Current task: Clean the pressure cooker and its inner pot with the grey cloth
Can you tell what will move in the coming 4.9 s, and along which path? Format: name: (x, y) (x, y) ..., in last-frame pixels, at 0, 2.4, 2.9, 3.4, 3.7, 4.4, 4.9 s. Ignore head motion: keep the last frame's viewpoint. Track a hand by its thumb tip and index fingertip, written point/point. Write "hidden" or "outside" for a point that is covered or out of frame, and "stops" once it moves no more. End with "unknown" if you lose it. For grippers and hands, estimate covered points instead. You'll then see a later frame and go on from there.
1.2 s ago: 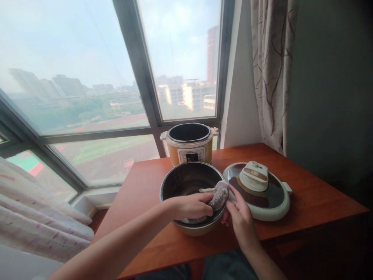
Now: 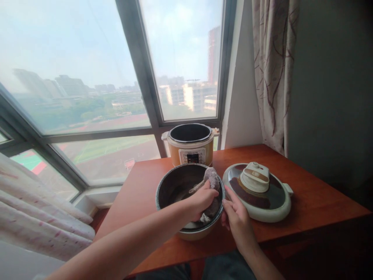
grey patterned cloth: (211, 191) hidden (216, 194) (207, 206) (208, 197) (213, 206) (212, 202)
right hand: (222, 198)/(224, 185) (223, 190)/(224, 180) (222, 196)/(224, 183) (223, 183)/(223, 175) (224, 189)/(223, 180) (227, 190)/(226, 178) (228, 184)/(225, 177)

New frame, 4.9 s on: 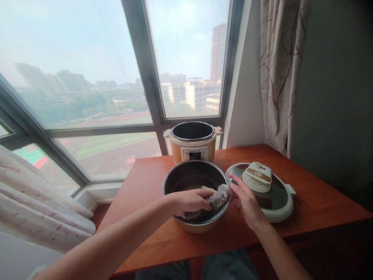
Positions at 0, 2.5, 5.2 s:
grey patterned cloth: (214, 201) (200, 213) (192, 196)
left hand: (211, 212)/(223, 200) (175, 215)/(193, 225) (190, 194)/(192, 198)
right hand: (231, 183)/(228, 175) (225, 185)/(225, 174) (223, 187)/(224, 174)

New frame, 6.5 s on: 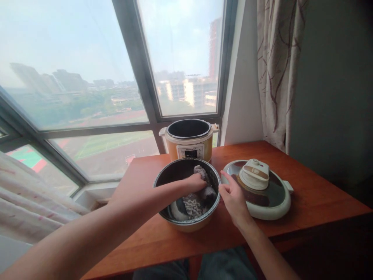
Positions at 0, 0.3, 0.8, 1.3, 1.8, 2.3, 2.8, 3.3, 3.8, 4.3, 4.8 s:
grey patterned cloth: hidden hidden (197, 193) (185, 187) (210, 176) (249, 166) (219, 182) (180, 204) (188, 161) (185, 154) (184, 194)
gold inner pot with black lining: (187, 194) (187, 193) (187, 193) (185, 199) (185, 199) (186, 193) (173, 196) (176, 194) (182, 196) (183, 199) (183, 199)
right hand: (219, 186)/(220, 172) (218, 185)/(220, 171) (218, 186)/(221, 171) (223, 174)/(223, 165) (221, 169)/(219, 160) (262, 152)/(266, 147) unknown

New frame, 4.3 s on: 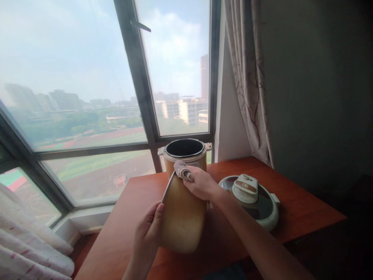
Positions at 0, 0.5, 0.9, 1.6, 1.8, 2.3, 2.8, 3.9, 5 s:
grey patterned cloth: (184, 172) (185, 207) (182, 174) (190, 228) (192, 222) (187, 191) (197, 227) (192, 211) (191, 184)
gold inner pot with black lining: (184, 213) (184, 213) (185, 211) (179, 204) (179, 204) (171, 203) (183, 205) (183, 205) (178, 205)
left hand: (167, 205)/(173, 204) (166, 203)/(171, 195) (172, 205)/(177, 207) (169, 185)/(174, 183) (170, 197)/(177, 194) (193, 232)/(192, 225) (176, 196)/(182, 193) (177, 227)/(182, 225) (181, 226)/(187, 233)
right hand: (184, 182)/(181, 172) (179, 241)/(169, 202) (183, 186)/(179, 170) (186, 254)/(178, 231) (185, 254)/(183, 221) (180, 218)/(174, 189) (188, 266)/(182, 234) (183, 244)/(177, 212) (180, 205)/(174, 182)

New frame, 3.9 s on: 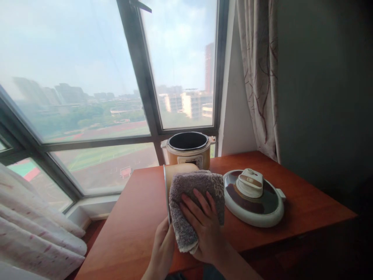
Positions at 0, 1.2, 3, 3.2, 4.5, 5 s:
grey patterned cloth: (195, 204) (194, 178) (190, 158) (185, 164) (191, 171) (208, 212)
gold inner pot with black lining: (185, 198) (180, 197) hidden (183, 207) (171, 204) (169, 203)
left hand: (180, 220)/(184, 217) (184, 218)/(190, 225) unknown
right hand: (186, 235)/(179, 205) (183, 198)/(176, 175) (196, 162)/(193, 164) (187, 172)/(184, 175) (185, 187)/(185, 164) (205, 227)/(206, 206)

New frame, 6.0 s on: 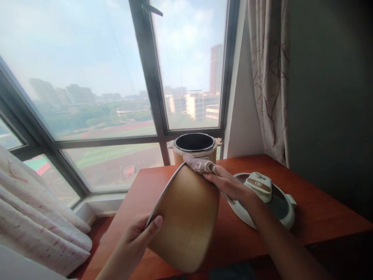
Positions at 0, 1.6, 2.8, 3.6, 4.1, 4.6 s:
grey patterned cloth: (202, 166) hidden (206, 207) (195, 219) stops
gold inner pot with black lining: (185, 218) (170, 201) (161, 184) (168, 161) (189, 122) (195, 133)
left hand: (165, 220)/(160, 226) (192, 241)/(189, 241) (151, 202)/(144, 221) (179, 189)/(173, 199) (197, 141)/(191, 141) unknown

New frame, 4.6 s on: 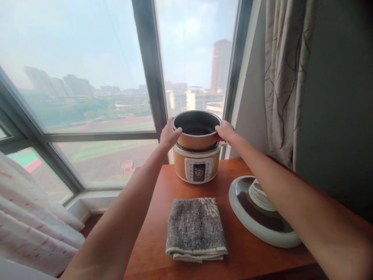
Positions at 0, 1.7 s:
gold inner pot with black lining: (198, 131) (198, 149)
gold and white pressure cooker body: (197, 164) (198, 172)

